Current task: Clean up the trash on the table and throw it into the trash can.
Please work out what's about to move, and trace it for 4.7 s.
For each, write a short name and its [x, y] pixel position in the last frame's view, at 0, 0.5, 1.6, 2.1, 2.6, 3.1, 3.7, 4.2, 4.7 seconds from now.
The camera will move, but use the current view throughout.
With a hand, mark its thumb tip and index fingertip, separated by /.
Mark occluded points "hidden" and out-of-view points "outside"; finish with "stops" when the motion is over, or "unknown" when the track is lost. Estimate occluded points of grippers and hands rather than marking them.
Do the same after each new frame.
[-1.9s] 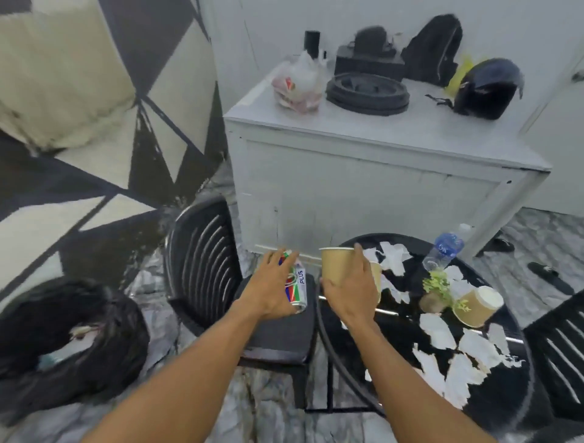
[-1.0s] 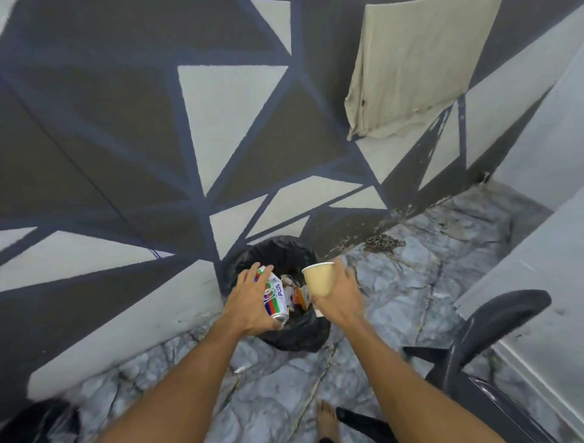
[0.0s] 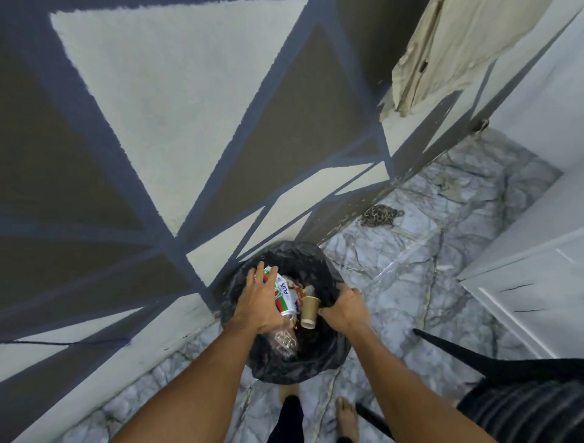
brown paper cup: outside outside outside outside outside outside outside [366, 397] [289, 318]
brown paper cup: outside outside outside outside outside hidden outside outside [348, 316]
left hand: [292, 320]/[274, 261] [311, 342]/[310, 296] outside outside outside outside outside outside/[405, 435] [323, 368]/[290, 303]
right hand: [320, 309]/[336, 286] [335, 331]/[343, 314] outside unknown

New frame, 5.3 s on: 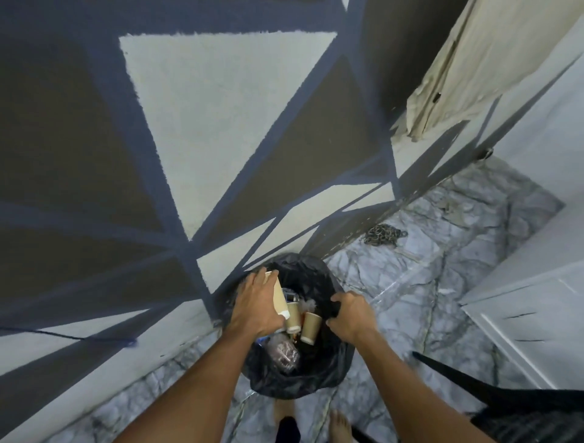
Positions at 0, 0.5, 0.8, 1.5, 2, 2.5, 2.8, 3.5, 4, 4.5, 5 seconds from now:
brown paper cup: [278, 296] hidden hidden hidden hidden hidden hidden hidden hidden hidden [325, 337]
blue-label water bottle: outside outside outside outside outside outside outside outside outside [383, 411] [357, 372]
left hand: [283, 317]/[274, 267] [294, 319]/[289, 271] [359, 340]/[361, 299] outside outside unknown
right hand: [332, 321]/[331, 297] [342, 324]/[343, 304] [390, 346]/[397, 321] outside unknown

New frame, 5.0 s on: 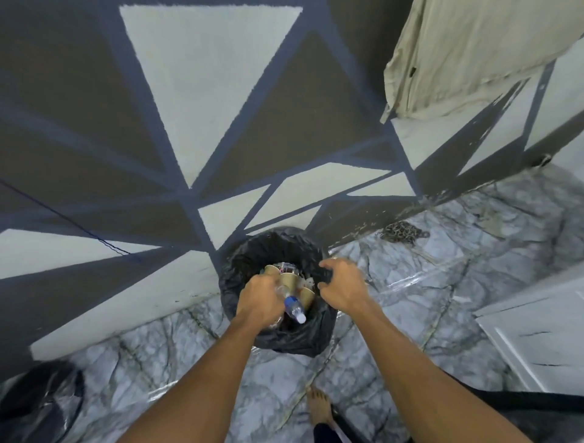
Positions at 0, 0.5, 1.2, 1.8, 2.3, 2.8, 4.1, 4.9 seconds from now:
bunch of white tissues: outside outside outside outside outside outside outside [279, 284]
left hand: [281, 297]/[282, 289] [316, 279]/[319, 266] outside outside outside outside outside [250, 287]/[256, 284]
right hand: [319, 286]/[320, 264] [340, 298]/[338, 278] outside unknown

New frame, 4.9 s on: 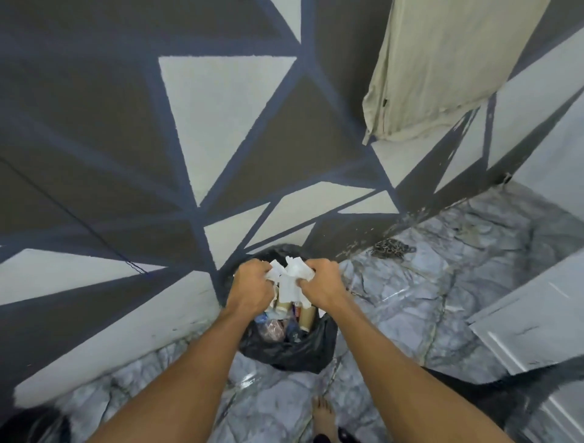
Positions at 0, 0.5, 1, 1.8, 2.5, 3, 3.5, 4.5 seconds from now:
bunch of white tissues: [289, 278] [263, 277] [272, 279] [295, 310] stops
left hand: [264, 282]/[269, 280] [238, 263]/[242, 262] [247, 260]/[250, 256] [281, 272]/[288, 265] outside unknown
right hand: [299, 282]/[306, 281] [257, 263]/[260, 259] [258, 257]/[262, 252] [315, 282]/[316, 277] outside unknown

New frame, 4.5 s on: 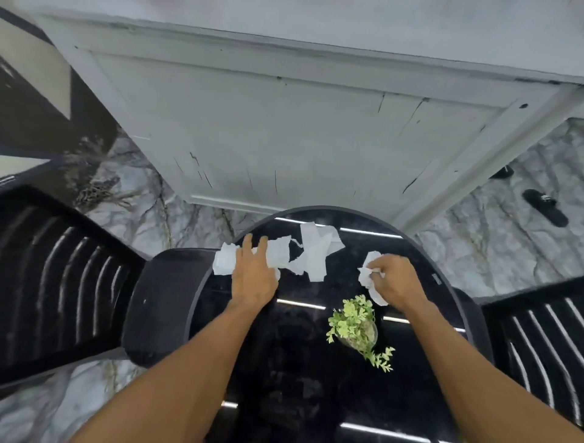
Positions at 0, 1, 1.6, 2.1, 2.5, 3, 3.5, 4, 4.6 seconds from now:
bunch of white tissues: [287, 254] [346, 274] [223, 247] outside outside outside outside outside outside
left hand: [268, 267]/[264, 241] [298, 279]/[306, 288] [171, 282]/[173, 294] outside outside outside outside outside outside
right hand: [375, 277]/[367, 270] [383, 294]/[378, 274] [285, 250]/[278, 248] outside outside outside outside outside outside

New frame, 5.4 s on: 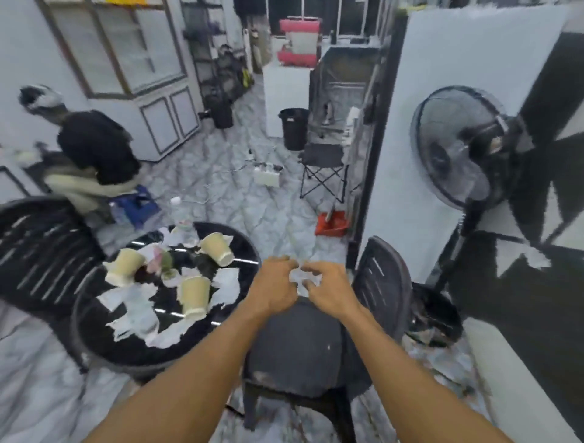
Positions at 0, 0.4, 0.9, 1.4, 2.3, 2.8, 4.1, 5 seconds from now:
clear plastic bottle: [140, 309] [140, 309] [140, 309] [138, 308] [265, 278] outside outside hidden
brown paper cup: [194, 296] [194, 296] [185, 291] [183, 296] [278, 283] outside outside hidden
left hand: [295, 285]/[295, 277] [187, 270]/[184, 256] [153, 301]/[145, 294] [143, 303]/[122, 297] [263, 290]/[255, 266] outside outside outside
right hand: [306, 282]/[302, 269] [205, 258]/[200, 252] [179, 300]/[180, 269] [181, 308]/[178, 271] [260, 297]/[284, 258] outside unknown

